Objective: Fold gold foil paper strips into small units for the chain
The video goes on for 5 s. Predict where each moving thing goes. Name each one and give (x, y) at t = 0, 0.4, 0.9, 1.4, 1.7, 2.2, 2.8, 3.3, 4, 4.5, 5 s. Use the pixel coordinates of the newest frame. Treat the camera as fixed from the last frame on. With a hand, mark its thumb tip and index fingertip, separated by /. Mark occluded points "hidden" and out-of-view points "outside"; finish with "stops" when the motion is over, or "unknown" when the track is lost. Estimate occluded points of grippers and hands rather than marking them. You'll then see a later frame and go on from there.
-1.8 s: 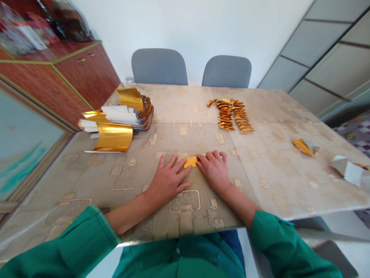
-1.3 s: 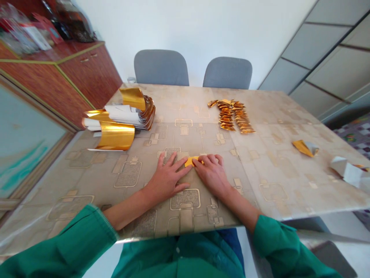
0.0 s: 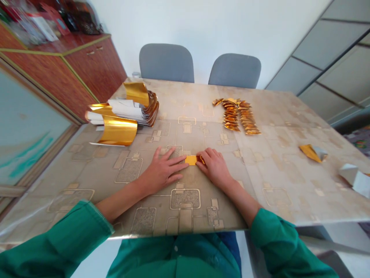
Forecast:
left hand: (182, 175)/(188, 165) (190, 165)/(190, 154) (189, 164)/(189, 158) (189, 164)/(187, 164) (187, 163)/(185, 162) (190, 173)/(190, 169) (190, 170)/(188, 169) (189, 168)/(183, 168) stops
right hand: (197, 162)/(197, 158) (198, 162)/(199, 159) (197, 162)/(199, 159) (197, 162)/(199, 162) (197, 162)/(200, 162) (197, 170)/(199, 169) (204, 168)/(204, 171) (204, 166)/(206, 170) stops

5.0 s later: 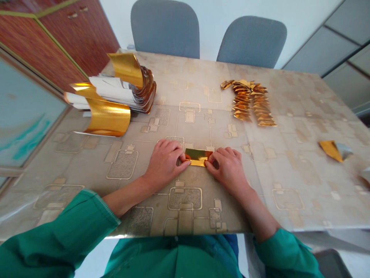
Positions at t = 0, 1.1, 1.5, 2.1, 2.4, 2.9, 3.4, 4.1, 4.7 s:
left hand: (189, 161)/(182, 162) (200, 191)/(204, 166) (200, 192)/(203, 165) (188, 187)/(189, 164) (188, 187)/(190, 164) (190, 188)/(192, 166) (190, 187)/(192, 166) (188, 183)/(190, 167) (187, 178)/(189, 162)
right hand: (209, 160)/(211, 165) (212, 159)/(212, 159) (205, 177)/(202, 165) (197, 176)/(198, 163) (207, 177)/(211, 162) (194, 180)/(195, 162) (205, 180)/(205, 168) (200, 159)/(199, 161) (200, 161)/(199, 161)

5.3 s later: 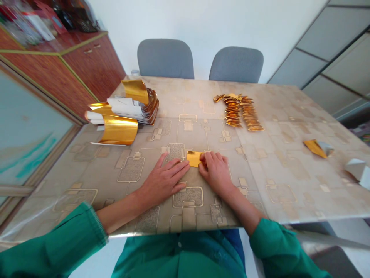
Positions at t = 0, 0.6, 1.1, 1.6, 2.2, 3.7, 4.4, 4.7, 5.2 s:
small folded gold foil paper: (196, 158) (197, 161) (200, 160) (199, 162) (199, 167) stops
left hand: (187, 184)/(190, 168) (191, 168)/(193, 165) (192, 171)/(196, 169) (192, 175)/(192, 176) (195, 182)/(197, 171) (192, 180)/(195, 174) (195, 183)/(198, 168) (193, 184)/(196, 169) (195, 182)/(197, 174)
right hand: (203, 163)/(202, 161) (202, 154)/(202, 156) (206, 152)/(206, 155) (206, 168)/(202, 169) (199, 184)/(199, 170) (200, 164)/(201, 167) (202, 171)/(202, 163) (208, 168)/(208, 160) (208, 167)/(200, 162)

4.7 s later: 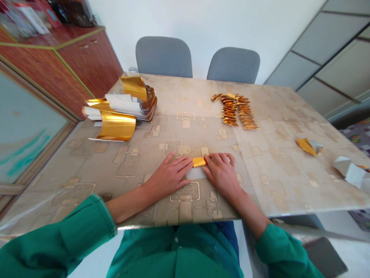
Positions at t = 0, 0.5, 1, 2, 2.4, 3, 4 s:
small folded gold foil paper: (198, 166) (197, 164) (197, 163) (195, 159) stops
left hand: (190, 179)/(193, 165) (192, 178)/(194, 170) (188, 171)/(194, 170) (190, 165)/(189, 166) (190, 165)/(190, 166) (188, 166)/(190, 168) (194, 164)/(190, 164)
right hand: (205, 165)/(205, 156) (204, 163)/(197, 158) (202, 161)/(198, 158) (194, 172)/(197, 167) (196, 169)/(197, 169) (196, 168)/(199, 172) (199, 169)/(202, 172)

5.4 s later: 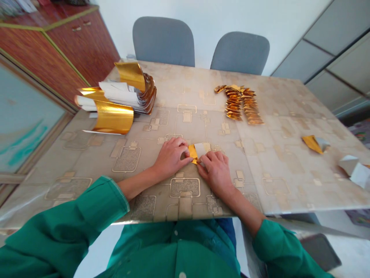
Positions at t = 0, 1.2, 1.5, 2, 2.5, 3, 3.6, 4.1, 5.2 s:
left hand: (191, 158)/(187, 157) (189, 173)/(198, 166) (189, 172)/(199, 167) (193, 168)/(197, 167) (193, 161)/(194, 161) (188, 172)/(195, 169) stops
right hand: (198, 163)/(200, 165) (203, 164)/(196, 159) (205, 163)/(195, 159) (206, 163)/(200, 161) (204, 165)/(201, 162) (200, 162)/(202, 164) (199, 160)/(203, 161) (199, 159)/(203, 155) (199, 154)/(198, 155)

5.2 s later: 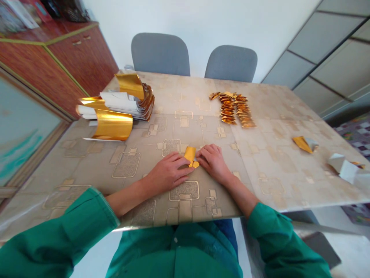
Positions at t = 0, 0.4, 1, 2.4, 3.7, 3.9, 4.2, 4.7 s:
left hand: (188, 175)/(193, 171) (184, 163)/(185, 164) (183, 164)/(187, 163) (187, 165)/(186, 159) (187, 165)/(185, 166) stops
right hand: (197, 157)/(196, 159) (195, 165)/(192, 165) (192, 168)/(190, 160) (190, 163)/(189, 159) (193, 166)/(195, 166) stops

